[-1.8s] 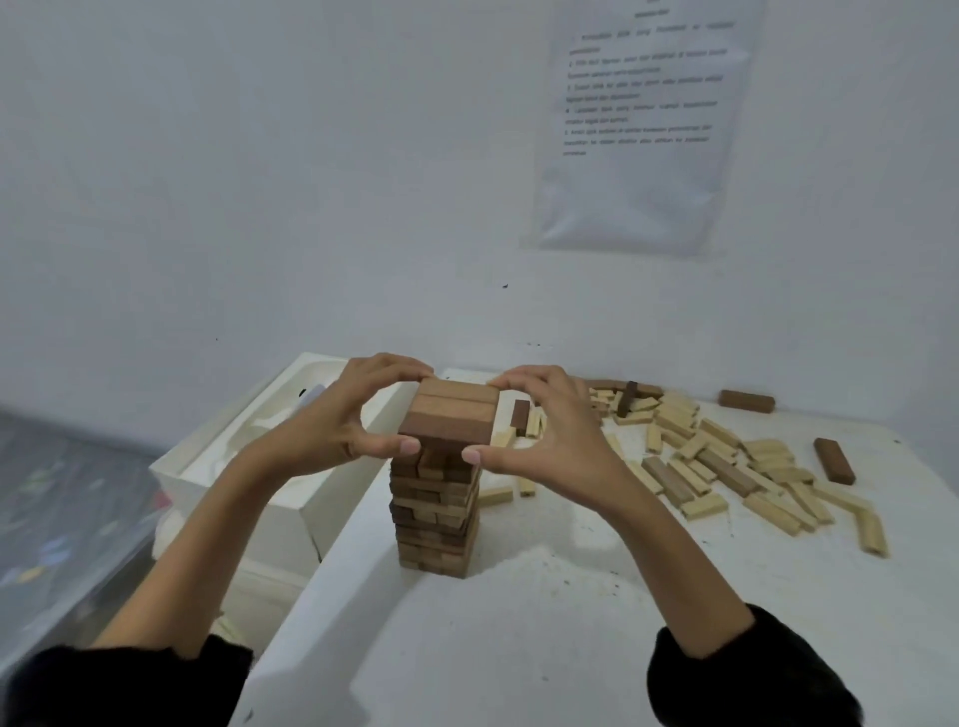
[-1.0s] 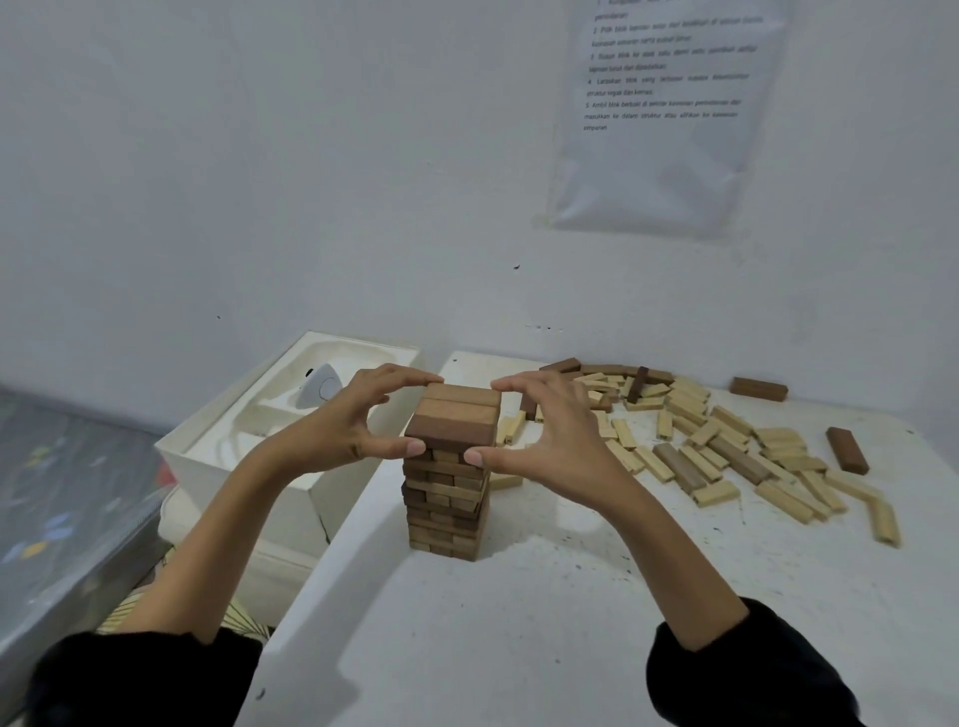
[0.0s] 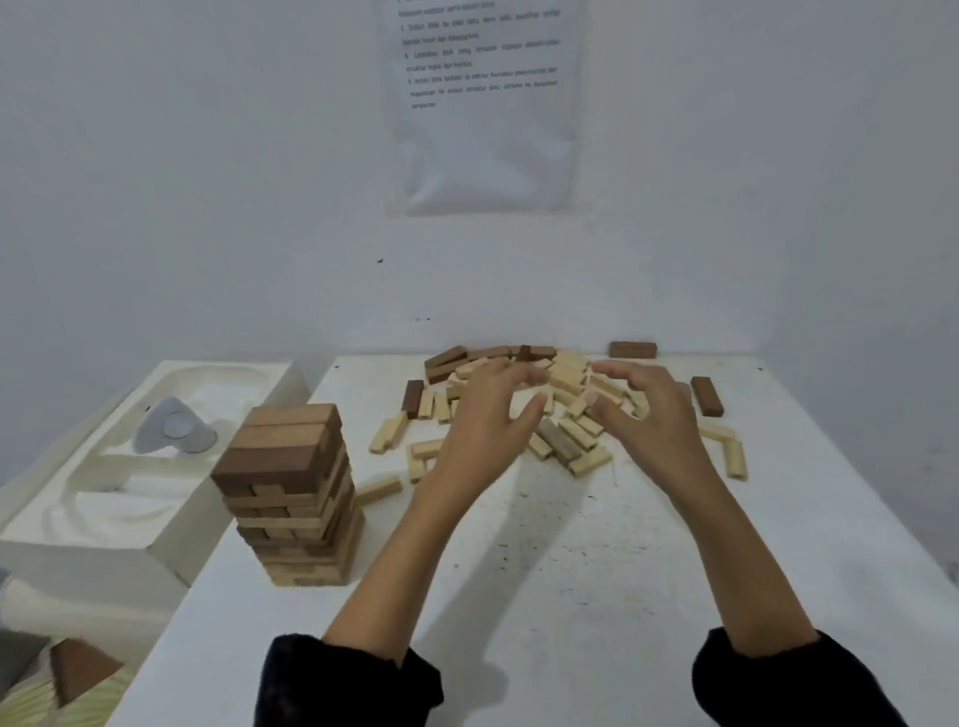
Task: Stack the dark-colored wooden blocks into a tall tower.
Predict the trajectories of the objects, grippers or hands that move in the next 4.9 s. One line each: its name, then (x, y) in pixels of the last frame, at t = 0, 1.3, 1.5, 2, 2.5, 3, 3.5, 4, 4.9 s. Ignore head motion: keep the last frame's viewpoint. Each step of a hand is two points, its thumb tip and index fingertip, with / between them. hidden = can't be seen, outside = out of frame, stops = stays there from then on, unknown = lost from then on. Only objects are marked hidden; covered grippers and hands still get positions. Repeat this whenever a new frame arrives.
medium brown wooden block: (632, 349) (642, 357) (640, 357) (559, 353) (539, 353) (535, 381) (517, 483) (454, 516) (479, 533)
dark brown wooden block: (520, 363) (520, 363) (520, 363) (523, 379) (527, 395) (522, 429) (497, 532) (497, 522) (497, 522)
medium brown wooden block: (707, 396) (708, 374) (704, 371) (693, 377) (682, 377) (637, 376) (584, 488) (543, 524) (524, 522)
left hand: (543, 392)/(549, 379) (621, 391)/(626, 368) (623, 383)/(627, 367) (543, 352)/(546, 345) (534, 363)/(532, 349) (534, 392)/(538, 378) (518, 494)/(522, 477) (459, 511)/(445, 501) (497, 578)/(488, 482)
right hand: (584, 392)/(587, 363) (705, 396)/(693, 374) (699, 392)/(686, 373) (688, 396)/(674, 386) (679, 395)/(662, 384) (629, 397)/(616, 378) (570, 499)/(556, 481) (532, 584)/(529, 492) (523, 570)/(514, 473)

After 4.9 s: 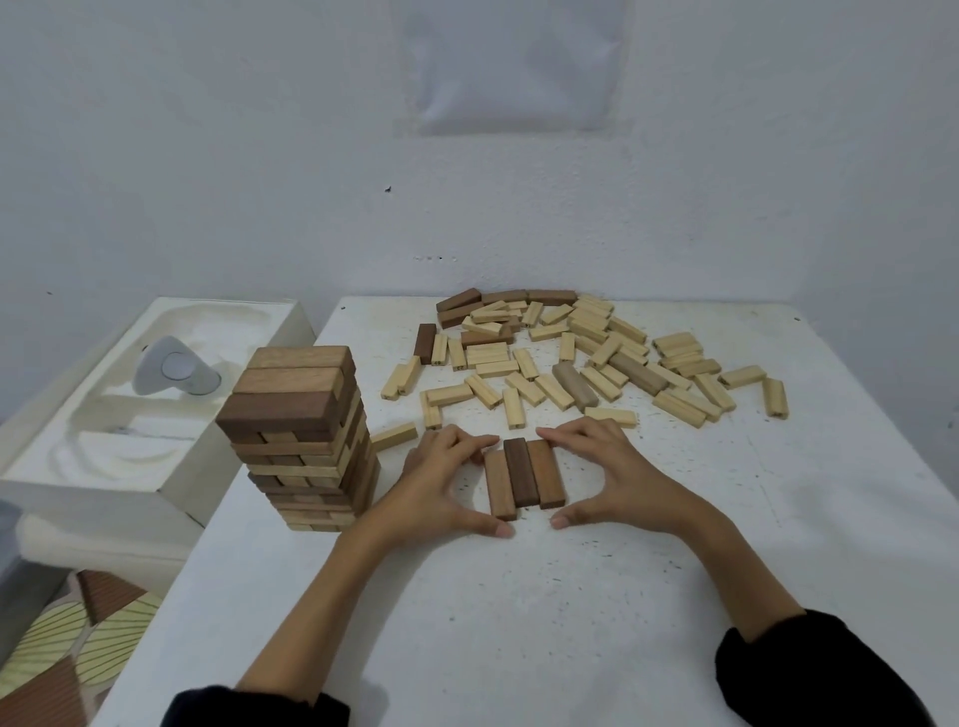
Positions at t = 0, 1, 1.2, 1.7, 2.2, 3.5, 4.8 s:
medium brown wooden block: (499, 484) (500, 487) (499, 487) (494, 487) (523, 424) (261, 365) (235, 384)
dark brown wooden block: (521, 472) (524, 488) (522, 488) (519, 488) (555, 429) (281, 363) (272, 382)
medium brown wooden block: (547, 474) (551, 488) (549, 487) (545, 489) (588, 430) (314, 364) (313, 377)
left hand: (517, 528)/(506, 432) (520, 524)/(523, 450) (521, 527)/(518, 451) (520, 527)/(522, 451) (549, 477)/(553, 386) (249, 413)/(291, 330) (364, 312)/(388, 274)
right hand: (543, 521)/(534, 422) (535, 528)/(530, 447) (538, 533)/(533, 428) (528, 529)/(525, 450) (566, 480)/(561, 378) (267, 408)/(297, 315) (453, 366)/(451, 300)

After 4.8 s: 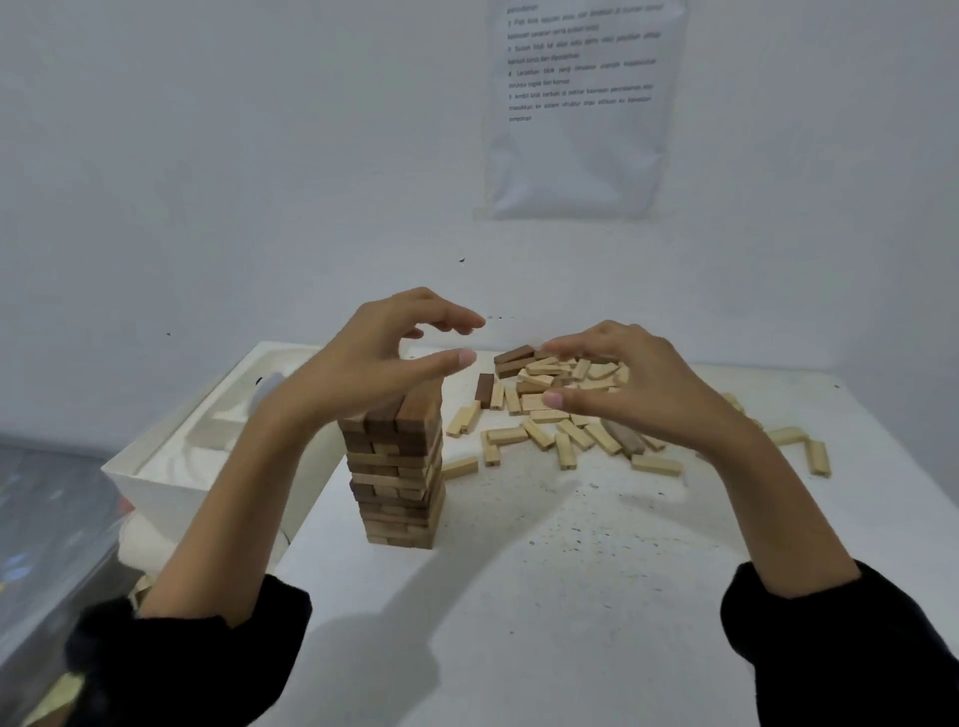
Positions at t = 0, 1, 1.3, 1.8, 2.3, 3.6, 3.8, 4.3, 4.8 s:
reddish tan wooden block: (535, 387) (551, 383) (556, 382) (557, 384) (555, 385) (569, 390) (585, 452) (578, 526) (596, 523)
grayish tan wooden block: hidden hidden hidden hidden hidden (624, 427) (633, 449) (625, 534) (618, 530)
grayish wooden block: (623, 436) (624, 429) (620, 428) (676, 412) (679, 432) (642, 448) (653, 473) (663, 517) (643, 528)
left hand: (477, 349)/(487, 325) (564, 402)/(568, 387) (551, 396)/(562, 383) (549, 399)/(558, 382) (540, 397)/(550, 379) (570, 400)/(574, 360) (591, 450)/(600, 417) (591, 516)/(588, 474) (636, 569)/(603, 473)
right hand: (536, 396)/(532, 347) (637, 434)/(634, 422) (610, 422)/(620, 421) (664, 407)/(674, 405) (673, 438)/(672, 419) (638, 454)/(635, 433) (636, 475)/(641, 457) (640, 516)/(658, 509) (661, 524)/(646, 510)

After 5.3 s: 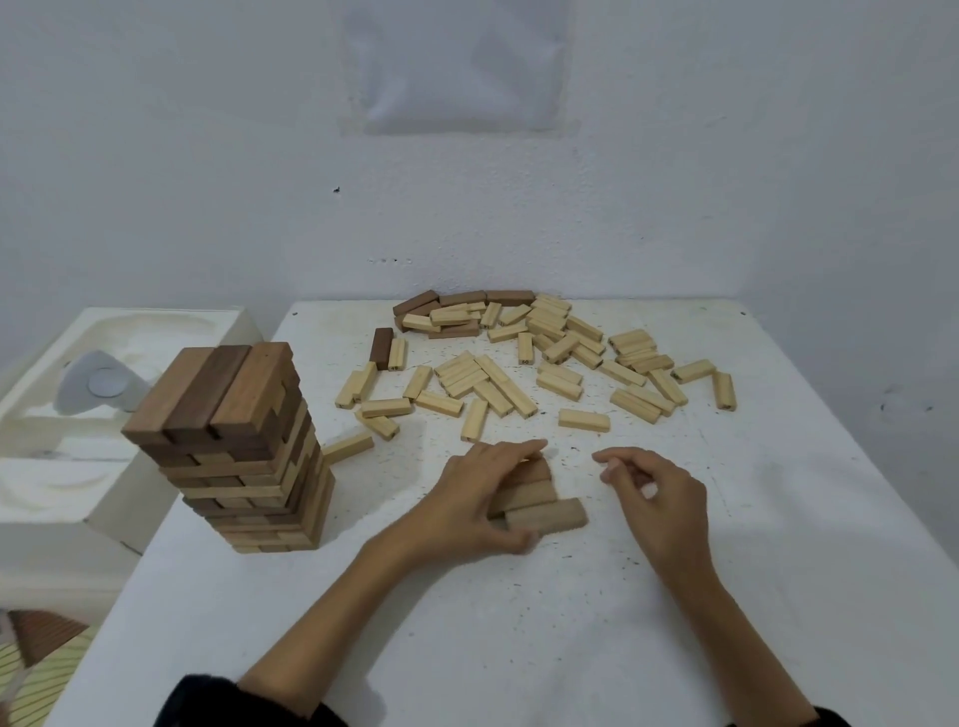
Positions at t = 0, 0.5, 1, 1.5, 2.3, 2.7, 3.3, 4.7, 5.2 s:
reddish tan wooden block: (523, 471) (516, 470) (516, 469) (518, 473) (436, 279) (216, 300) (217, 341) stops
grayish tan wooden block: (524, 495) (517, 492) (519, 491) (521, 497) (437, 313) (204, 328) (203, 366) stops
grayish wooden block: (545, 517) (523, 519) (528, 519) (524, 522) (442, 353) (202, 360) (200, 395) (193, 400) (193, 400)
left hand: (544, 531)/(551, 437) (473, 444)/(492, 412) (521, 510)/(481, 417) (512, 542)/(498, 454) (412, 395)/(399, 260) (140, 376)/(187, 278) (137, 417)/(178, 323) (515, 420)/(512, 392) (452, 325)/(445, 306)
right hand: (612, 461)/(596, 453) (581, 442)/(555, 422) (550, 528)/(556, 427) (538, 551)/(537, 460) (472, 405)/(462, 270) (225, 399)/(249, 295) (215, 424)/(239, 325) (542, 416)/(533, 392) (531, 341)/(520, 331)

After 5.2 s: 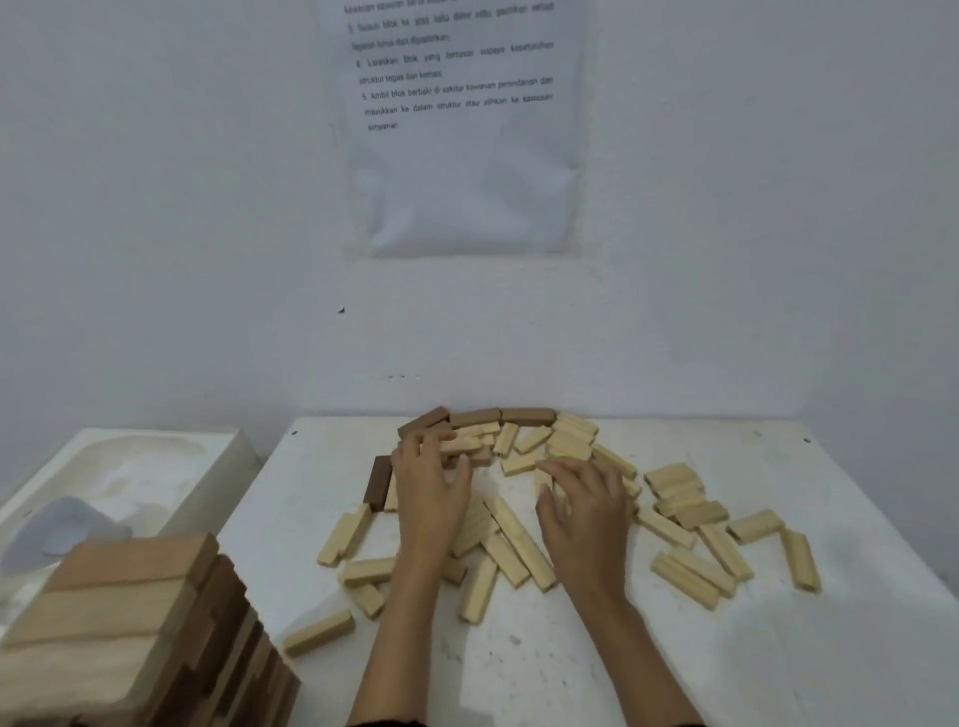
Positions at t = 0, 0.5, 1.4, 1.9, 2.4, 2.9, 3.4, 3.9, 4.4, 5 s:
dark reddish brown wooden block: (423, 421) hidden hidden (427, 421) (438, 429) (481, 416) (462, 651) outside outside outside
brown wooden block: (475, 417) (475, 417) (479, 419) (459, 422) (480, 425) (534, 483) (532, 702) outside (577, 725) outside
brown wooden block: (527, 415) (513, 413) (529, 425) hidden hidden hidden (595, 717) (582, 686) (596, 676) (613, 673)
left hand: (459, 457)/(453, 434) (448, 424)/(458, 397) (466, 422)/(466, 406) (411, 431)/(402, 408) (418, 430)/(426, 403) (468, 407)/(484, 391) (445, 642)/(455, 639) outside/(470, 721) outside/(494, 642) outside/(531, 645)
right hand: (549, 487)/(538, 467) (523, 439)/(511, 412) (527, 424)/(539, 412) (459, 423)/(455, 405) (480, 434)/(469, 414) (536, 496)/(536, 457) outside/(514, 680) (594, 719)/(576, 641) outside/(594, 718) (609, 708)/(614, 665)

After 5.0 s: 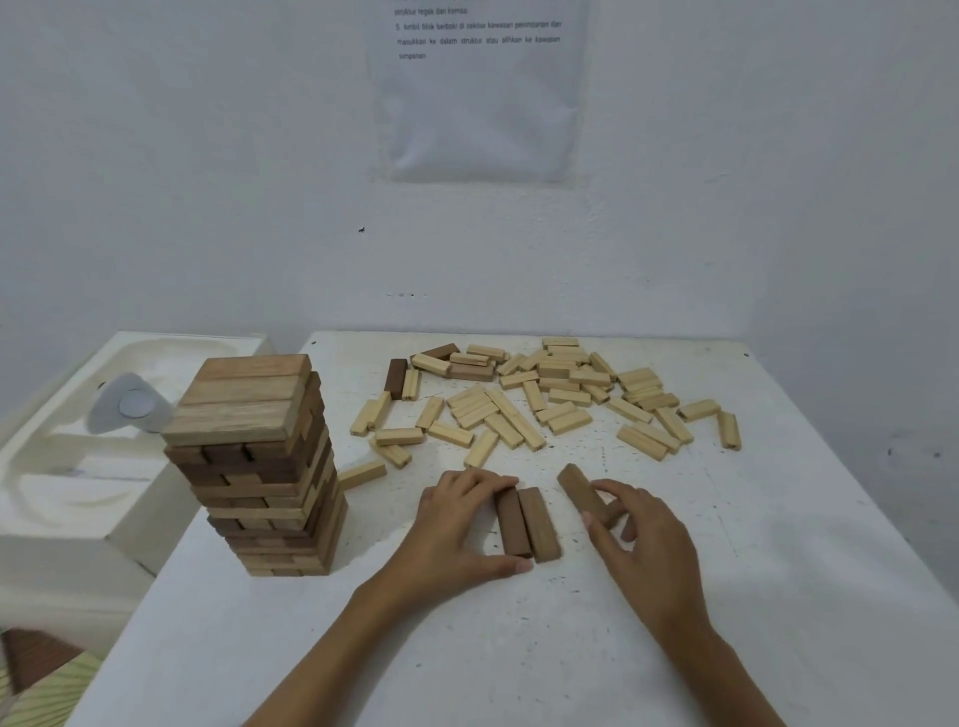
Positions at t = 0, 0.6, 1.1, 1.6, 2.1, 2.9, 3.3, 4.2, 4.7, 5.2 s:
dark reddish brown wooden block: (512, 523) (514, 525) (511, 522) (479, 396) (223, 344) (203, 382) (191, 394) stops
brown wooden block: (539, 523) (539, 525) (537, 524) (518, 399) (262, 344) (236, 382) stops
brown wooden block: (586, 496) (565, 526) (565, 523) (560, 398) (303, 344) (273, 381) stops
left hand: (536, 564)/(527, 476) (538, 562)/(535, 485) (538, 567)/(540, 483) (510, 452)/(517, 349) (245, 401)/(274, 299) (199, 426)/(247, 326) (280, 313)/(277, 259) (472, 399)/(470, 383) (406, 366)/(401, 357) (391, 371)/(386, 357)
right hand: (582, 519)/(587, 491) (556, 580)/(550, 489) (545, 569)/(541, 487) (536, 460)/(522, 350) (255, 395)/(275, 300) (229, 428)/(257, 320) (378, 359)/(379, 296) (525, 432)/(513, 404) (457, 375)/(452, 351) (450, 358)/(450, 336)

